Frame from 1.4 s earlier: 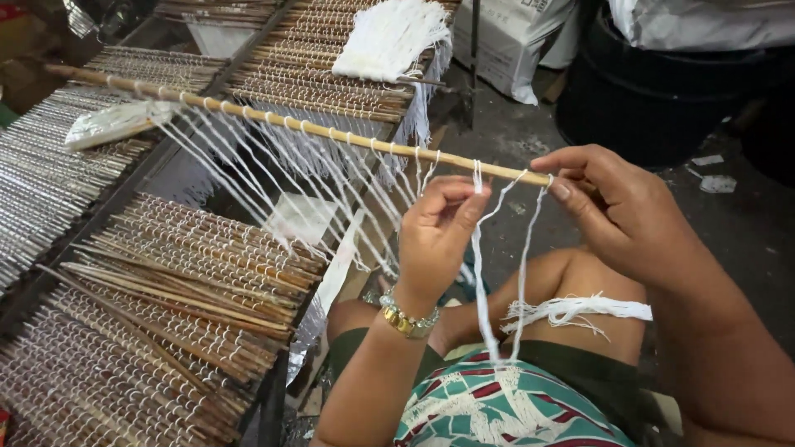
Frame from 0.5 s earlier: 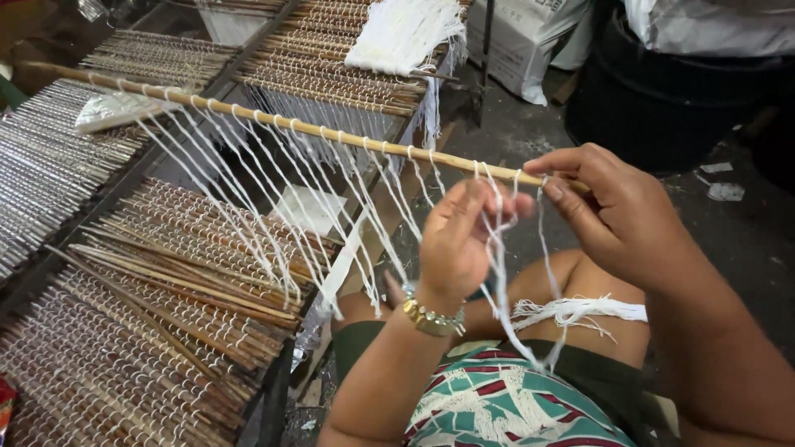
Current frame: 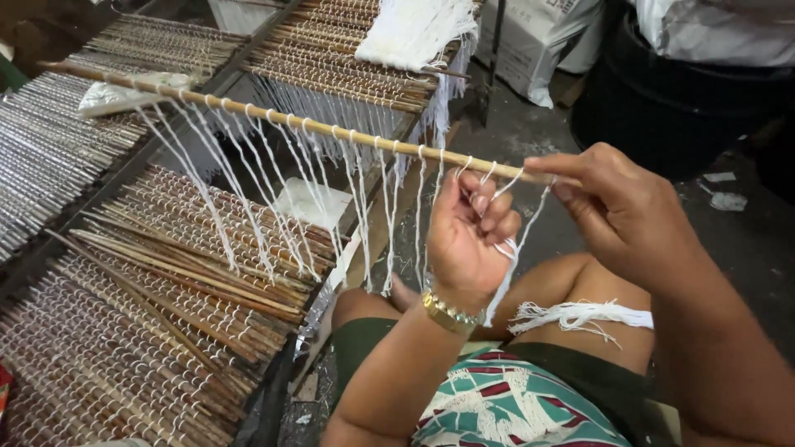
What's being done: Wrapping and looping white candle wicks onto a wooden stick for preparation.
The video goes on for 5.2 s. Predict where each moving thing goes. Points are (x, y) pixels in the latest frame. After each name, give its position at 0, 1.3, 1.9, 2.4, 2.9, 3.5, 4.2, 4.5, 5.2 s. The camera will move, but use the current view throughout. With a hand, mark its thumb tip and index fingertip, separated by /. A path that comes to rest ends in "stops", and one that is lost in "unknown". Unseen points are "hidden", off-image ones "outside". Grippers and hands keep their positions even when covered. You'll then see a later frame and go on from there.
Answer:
wooden stick strung with wicks: (304, 124) hidden (329, 94) (339, 96) (359, 107) stops
wooden stick with waxy tip: hidden hidden hidden hidden hidden (222, 228) (603, 214) (536, 270) (483, 304)
left hand: (451, 180)/(471, 193) (466, 296)/(470, 304) (467, 295)/(469, 303) (466, 301)/(468, 305) (476, 295)/(476, 302) (465, 302)/(472, 303) (462, 249)/(470, 243) (398, 246)/(407, 242) (422, 259)/(408, 224)

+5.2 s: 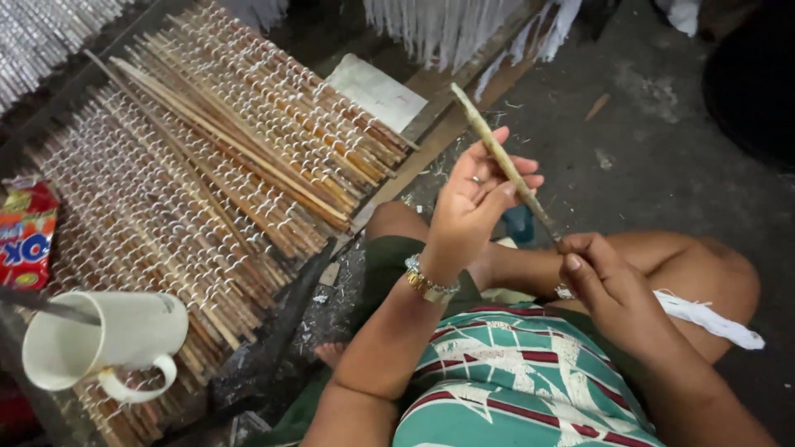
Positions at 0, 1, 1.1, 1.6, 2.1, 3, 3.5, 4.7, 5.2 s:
wooden stick with waxy tip: (565, 252) (576, 250) (596, 252) (599, 253) (609, 246) (630, 255) (628, 254) (637, 241) (636, 245)
left hand: (514, 182)/(507, 134) (495, 156)/(516, 159) (512, 160)/(520, 140) (510, 140)/(535, 139) (501, 137)/(515, 123) (497, 134)/(520, 124) (492, 133)/(518, 131) (482, 120)/(511, 99) (508, 128)/(524, 129)
right hand: (574, 258)/(563, 258) (582, 257)/(563, 256) (598, 256)/(581, 262) (600, 258)/(581, 256) (611, 257)/(592, 253) (627, 264)/(606, 259) (632, 267)/(615, 245) (639, 255)/(626, 232) (616, 251)/(614, 221)

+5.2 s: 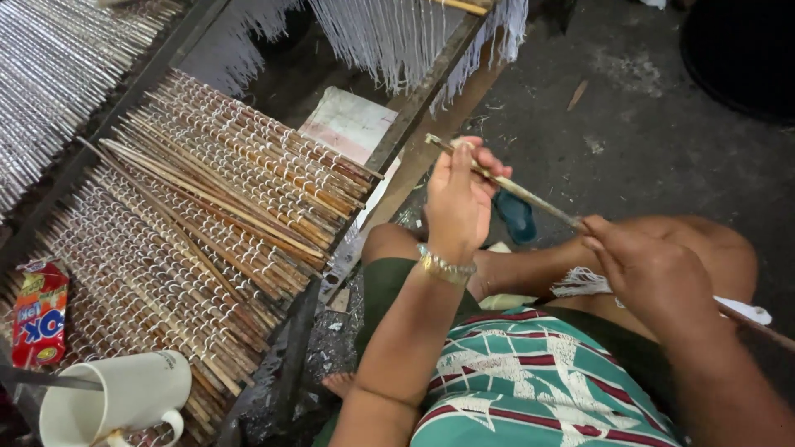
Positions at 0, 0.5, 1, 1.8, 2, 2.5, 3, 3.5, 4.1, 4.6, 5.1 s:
wooden stick with waxy tip: (609, 242) (611, 253) (610, 247) (614, 250) (612, 255) (609, 258) (604, 252) (623, 243) (627, 244) (622, 251) (603, 264)
left hand: (464, 149)/(479, 147) (480, 162)/(494, 131) (483, 167)/(494, 144) (502, 175)/(505, 148) (509, 180)/(512, 147) (528, 192)/(513, 162) (444, 140)/(461, 140) (469, 149)/(487, 130) (514, 170)/(497, 145) (532, 178)/(529, 145) (457, 152)/(460, 127)
right hand: (595, 249)/(588, 220) (605, 256)/(593, 233) (603, 257)/(590, 223) (608, 257)/(597, 227) (605, 260)/(594, 234) (597, 261)/(588, 234) (587, 257)/(573, 218) (620, 253)/(606, 220) (619, 254)/(608, 223) (591, 243)/(584, 210) (567, 248)/(556, 213)

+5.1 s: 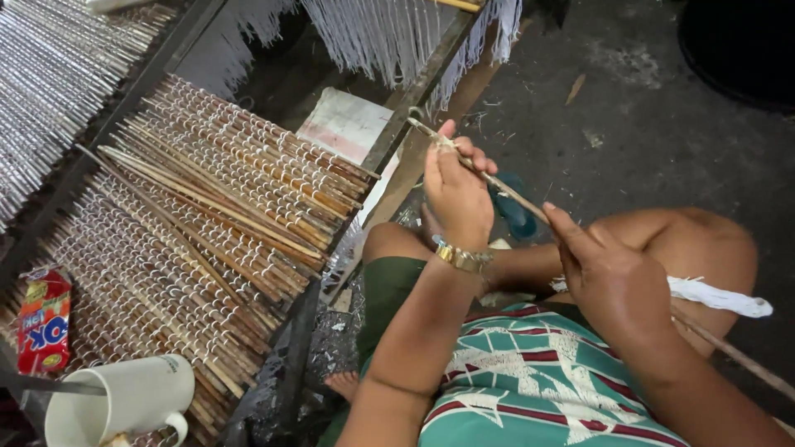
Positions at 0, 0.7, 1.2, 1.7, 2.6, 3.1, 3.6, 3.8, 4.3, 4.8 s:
wooden stick with waxy tip: (596, 255) (721, 181) (745, 192) (768, 202) (660, 227) (623, 208) (619, 179) (579, 183) (566, 171) (550, 174)
bundle of white wicks: (689, 291) (689, 291) (663, 291) (563, 238) (347, 228) (556, 250) (565, 235) (591, 228) (544, 220) (572, 252)
left hand: (448, 148)/(451, 123) (497, 183)/(509, 173) (766, 283)/(747, 283) (508, 134)/(521, 104) (468, 177)/(461, 133) (505, 162)/(518, 150) (467, 168)/(471, 132) (593, 203)/(604, 186) (501, 169)/(514, 161) (592, 211)/(599, 198)
right hand: (561, 240)/(549, 205) (728, 228)/(713, 174) unknown

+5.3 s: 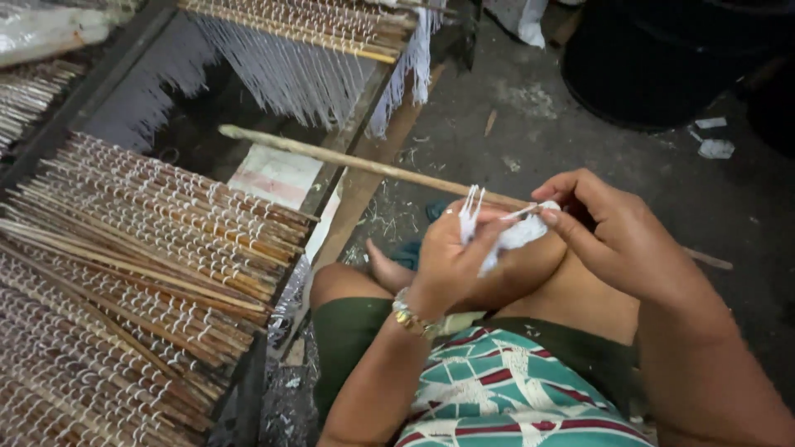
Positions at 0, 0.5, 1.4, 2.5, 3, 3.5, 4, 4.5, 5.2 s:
wooden stick with waxy tip: (484, 196) (530, 201) (547, 199) hidden hidden (600, 89) (512, 181) (487, 177) (504, 169)
bundle of white wicks: (512, 233) (523, 259) (506, 239) (610, 183) (616, 182) (622, 167) (564, 249) (570, 239) (552, 239)
left hand: (501, 222)/(509, 219) (444, 206)/(453, 204) (350, 180)/(365, 188) (375, 205)/(395, 219) (417, 255)/(418, 259) (548, 235)/(556, 234) (579, 221)/(571, 186) (582, 234)/(573, 214) (481, 183)/(497, 184)
right hand: (548, 213)/(537, 198) (554, 212)/(542, 201) (580, 209)/(576, 198) unknown

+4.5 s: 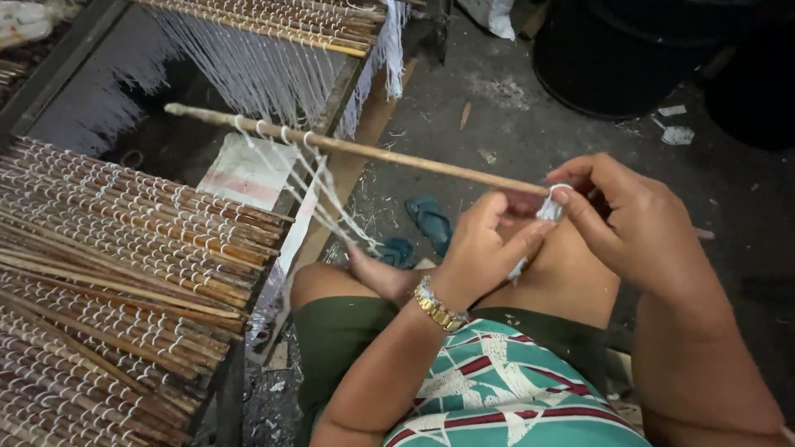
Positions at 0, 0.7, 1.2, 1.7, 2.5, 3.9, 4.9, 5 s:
wooden stick with waxy tip: (453, 171) (470, 163) (432, 167) (436, 161) (443, 158) (571, 78) (434, 147) (417, 154)
bundle of white wicks: (537, 230) (519, 230) (519, 208) (506, 225) (504, 234) (600, 152) (543, 231) (554, 215)
left hand: (547, 225)/(538, 205) (447, 178)/(463, 178) (528, 209)/(531, 204) (492, 191)/(505, 197) (442, 172)/(458, 192) (472, 208)/(478, 207) (507, 177)/(516, 159) (552, 206)/(563, 198)
right hand: (559, 194)/(556, 180) (555, 192)/(562, 191) (553, 189)/(539, 184) (554, 188)/(544, 178) (539, 188)/(533, 182) (650, 97)/(641, 79) (585, 193)/(584, 173) (573, 195)/(568, 175)

